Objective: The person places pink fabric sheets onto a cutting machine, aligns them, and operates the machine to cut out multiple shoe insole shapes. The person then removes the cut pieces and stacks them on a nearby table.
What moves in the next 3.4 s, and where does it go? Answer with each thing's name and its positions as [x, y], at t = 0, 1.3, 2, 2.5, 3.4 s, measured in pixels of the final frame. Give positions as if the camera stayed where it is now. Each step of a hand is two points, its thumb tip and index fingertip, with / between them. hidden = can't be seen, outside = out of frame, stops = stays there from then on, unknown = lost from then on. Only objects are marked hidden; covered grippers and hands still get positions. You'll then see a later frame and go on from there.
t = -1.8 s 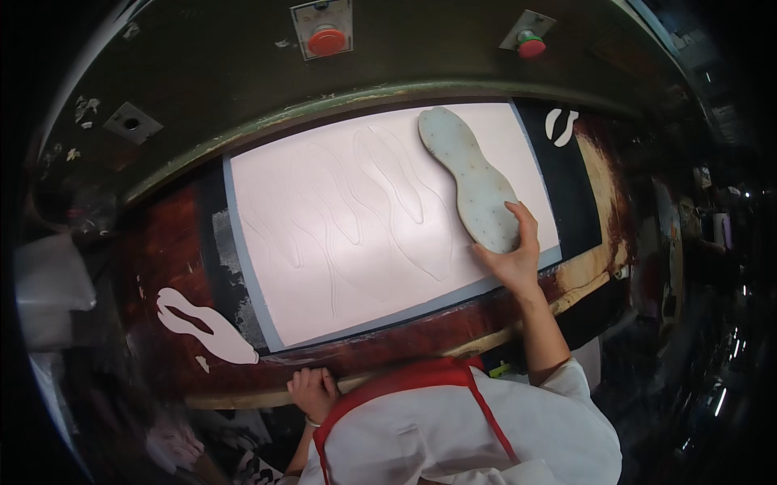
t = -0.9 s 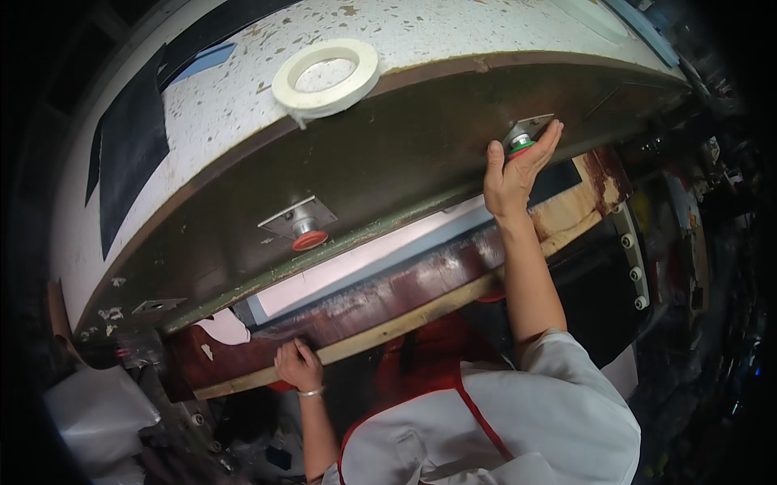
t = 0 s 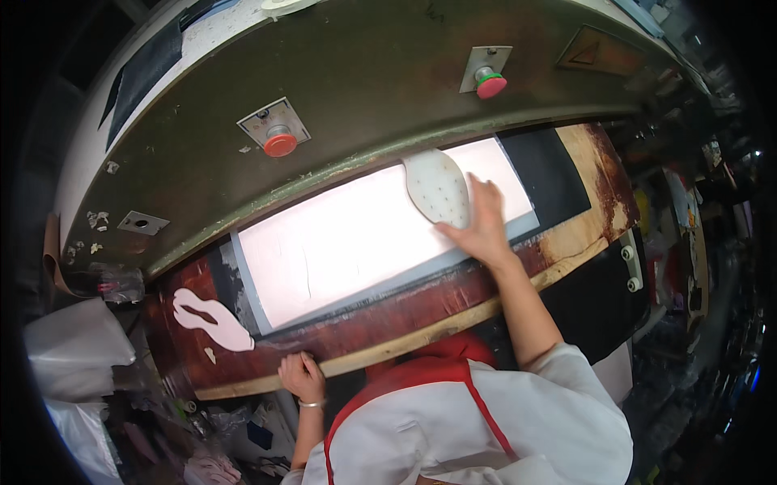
gray-green sole-shaped cutting die: [432, 179] [465, 127] [465, 127] [465, 127] [492, 88]
large pink fabric sheet: [370, 233] [370, 233] [370, 233] [370, 233] [349, 186]
red-brown wooden sliding cutting board: [401, 309] [405, 296] [429, 137] [418, 159] [342, 281]
left hand: [305, 355]/[308, 365] [280, 338]/[280, 348] [229, 202]/[230, 209] [236, 227]/[231, 228] [207, 271]/[209, 284]
right hand: [449, 224]/[470, 181] [463, 83]/[513, 56] [390, 136]/[405, 122] [404, 173]/[418, 160] [505, 157]/[516, 121]

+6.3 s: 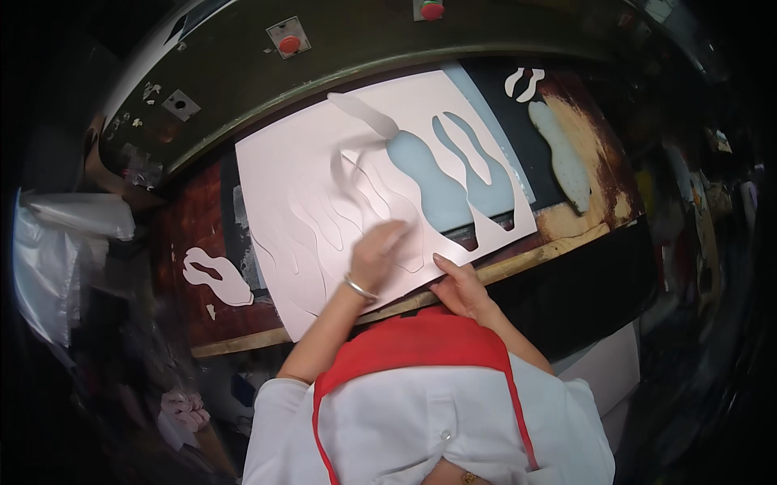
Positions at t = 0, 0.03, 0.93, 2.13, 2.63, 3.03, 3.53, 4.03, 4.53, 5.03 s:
gray-green sole-shaped cutting die: [560, 154] [560, 154] [560, 154] [560, 154] [560, 154] [560, 154] [560, 154] [560, 154] [570, 160] [325, 189]
large pink fabric sheet: [370, 200] [370, 201] [366, 199] [360, 208] [382, 192] [404, 173] [391, 209] [409, 199] [383, 221] [374, 209]
bunch of pink cut shoe pieces: [362, 188] [365, 192] [321, 233] [266, 261] [101, 291] [212, 293] [219, 297] stops
left hand: [395, 236]/[406, 226] [400, 242]/[409, 229] [372, 285]/[367, 267] [298, 290]/[292, 276] [92, 319]/[91, 308] [254, 298]/[239, 286] [289, 303]/[275, 295] [272, 306]/[285, 310] [290, 280]/[280, 297] [297, 274]/[293, 283]
right hand: [437, 256]/[430, 241] [436, 256]/[427, 241] [385, 295]/[376, 276] [348, 303]/[332, 294] [416, 328]/[408, 332] [522, 243]/[516, 239] [552, 213]/[554, 214] [581, 252]/[591, 241] [578, 211]/[592, 178] [376, 254]/[387, 197]

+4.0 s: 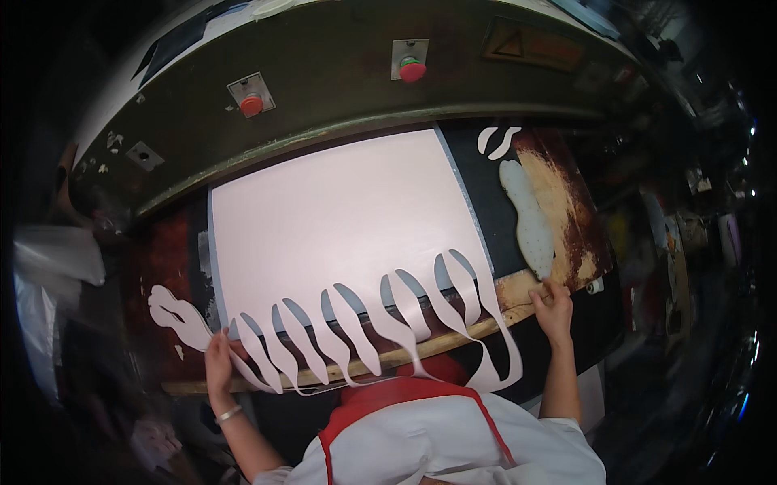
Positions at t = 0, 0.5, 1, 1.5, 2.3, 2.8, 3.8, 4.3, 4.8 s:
gray-green sole-shaped cutting die: [528, 218] [526, 208] [304, 229] [277, 246] hidden hidden [367, 289] [376, 286] [376, 286]
large pink fabric sheet: [352, 249] [337, 264] [317, 254] [321, 257] [347, 342] [343, 372] [362, 354] [375, 383] [361, 428]
red-brown wooden sliding cutting board: [388, 333] [388, 333] [388, 333] [388, 333] [352, 350] [315, 365] [350, 438] [354, 441] [312, 443]
left hand: [228, 336]/[239, 340] [244, 313]/[236, 328] [252, 308]/[248, 315] [257, 311]/[255, 321] [264, 362]/[266, 366] [287, 385]/[289, 387] [305, 432]/[306, 434] [297, 426]/[299, 429] [305, 427]/[309, 427]
right hand: [531, 298]/[542, 287] [530, 258]/[547, 224] [317, 300]/[331, 246] [270, 303]/[266, 258] [506, 289]/[556, 281] [397, 343]/[419, 311] [342, 392]/[337, 356] [522, 317]/[559, 299] [382, 406]/[395, 395]

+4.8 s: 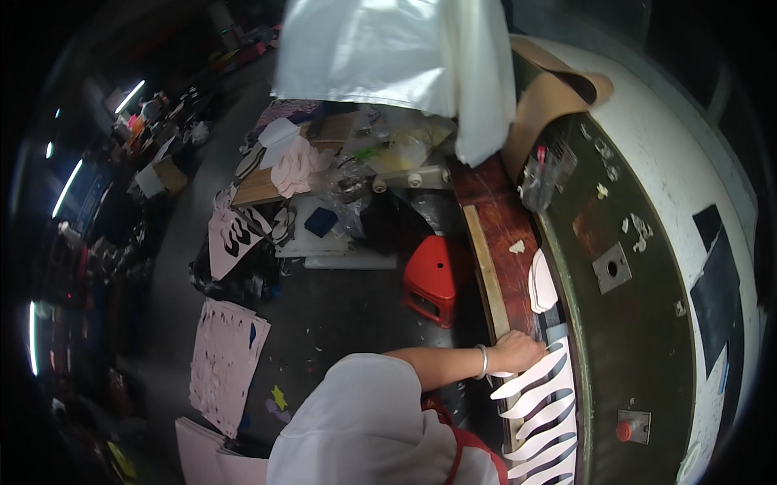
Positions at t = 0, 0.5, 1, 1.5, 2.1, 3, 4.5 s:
gray-green sole-shaped cutting die: [582, 398] [582, 398] [556, 428] [523, 460] [489, 458] [522, 463] outside
large pink fabric sheet: [546, 418] [524, 413] [490, 392] [477, 455] [455, 461] [501, 481] outside
red-brown wooden sliding cutting board: [522, 364] [489, 358] [435, 292] [395, 447] [400, 460] outside outside
left hand: [540, 356]/[527, 357] [504, 367]/[497, 366] [448, 384]/[443, 373] [396, 381]/[385, 376] [394, 378]/[379, 374] [462, 378]/[442, 375] [380, 410]/[365, 403]
right hand: [589, 436]/[606, 443] [510, 401]/[541, 401] [479, 393]/[517, 395] [472, 481]/outside outside outside outside

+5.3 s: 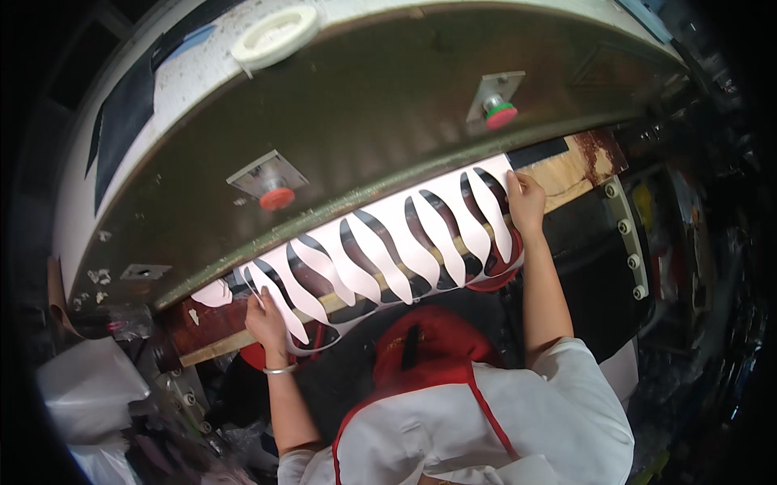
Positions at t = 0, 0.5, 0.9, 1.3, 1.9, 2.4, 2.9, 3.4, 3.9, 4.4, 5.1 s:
gray-green sole-shaped cutting die: [434, 182] [423, 165] [458, 179] [497, 180] [472, 175] [472, 175] [472, 175] [494, 203] [579, 233] [574, 259] [574, 259]
large pink fabric sheet: [382, 242] [375, 233] [389, 235] [393, 245] [375, 249] [379, 233] [392, 255] [398, 255] [400, 246] [434, 285] [440, 295]
red-brown wooden sliding cutting board: [395, 255] [390, 318] [415, 360] [415, 360] [398, 288] [395, 249] [382, 302] [461, 328] stops
left hand: [263, 290]/[266, 298] [285, 320]/[285, 323] [300, 357]/[309, 353] [308, 368]/[316, 365] [276, 316]/[281, 329] [256, 289]/[259, 303] [286, 349]/[278, 335] [311, 368]/[307, 356] [332, 389]/[333, 374] [476, 329]/[479, 314] [395, 342]/[396, 330]
right hand: [508, 174]/[513, 174] [430, 223]/[456, 189] [470, 270]/[498, 235] [496, 257]/[532, 241] [476, 111]/[554, 92] [492, 177]/[513, 170] [535, 250]/[537, 252] [496, 270]/[524, 240] [563, 269]/[589, 253] [531, 298]/[535, 265] [499, 316]/[498, 318]

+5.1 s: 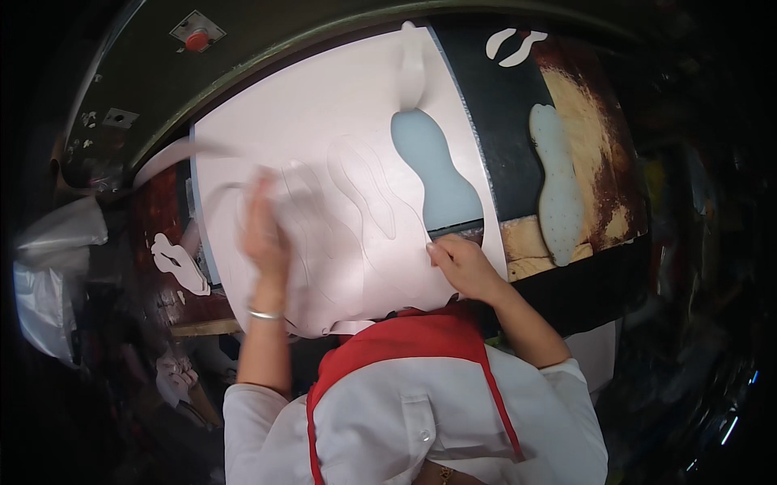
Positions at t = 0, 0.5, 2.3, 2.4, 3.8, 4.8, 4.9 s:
large pink fabric sheet: [346, 188] [332, 185] [276, 212] [283, 208] [271, 194] [314, 194] [316, 196]
bunch of pink cut shoe pieces: [225, 170] [368, 198] [260, 234] [214, 211] [104, 292] [171, 259] [171, 259]
left hand: [264, 210]/[263, 186] [353, 202]/[355, 196] [282, 267]/[284, 245] [178, 232]/[186, 225] [99, 312]/[101, 307] [226, 275]/[223, 267] [228, 295]/[232, 294]
right hand: [438, 242]/[443, 254] [429, 224]/[429, 242] [303, 261]/[307, 274] [310, 273]/[315, 267] [318, 269]/[314, 262] [504, 213]/[510, 210] [509, 237]/[507, 248]

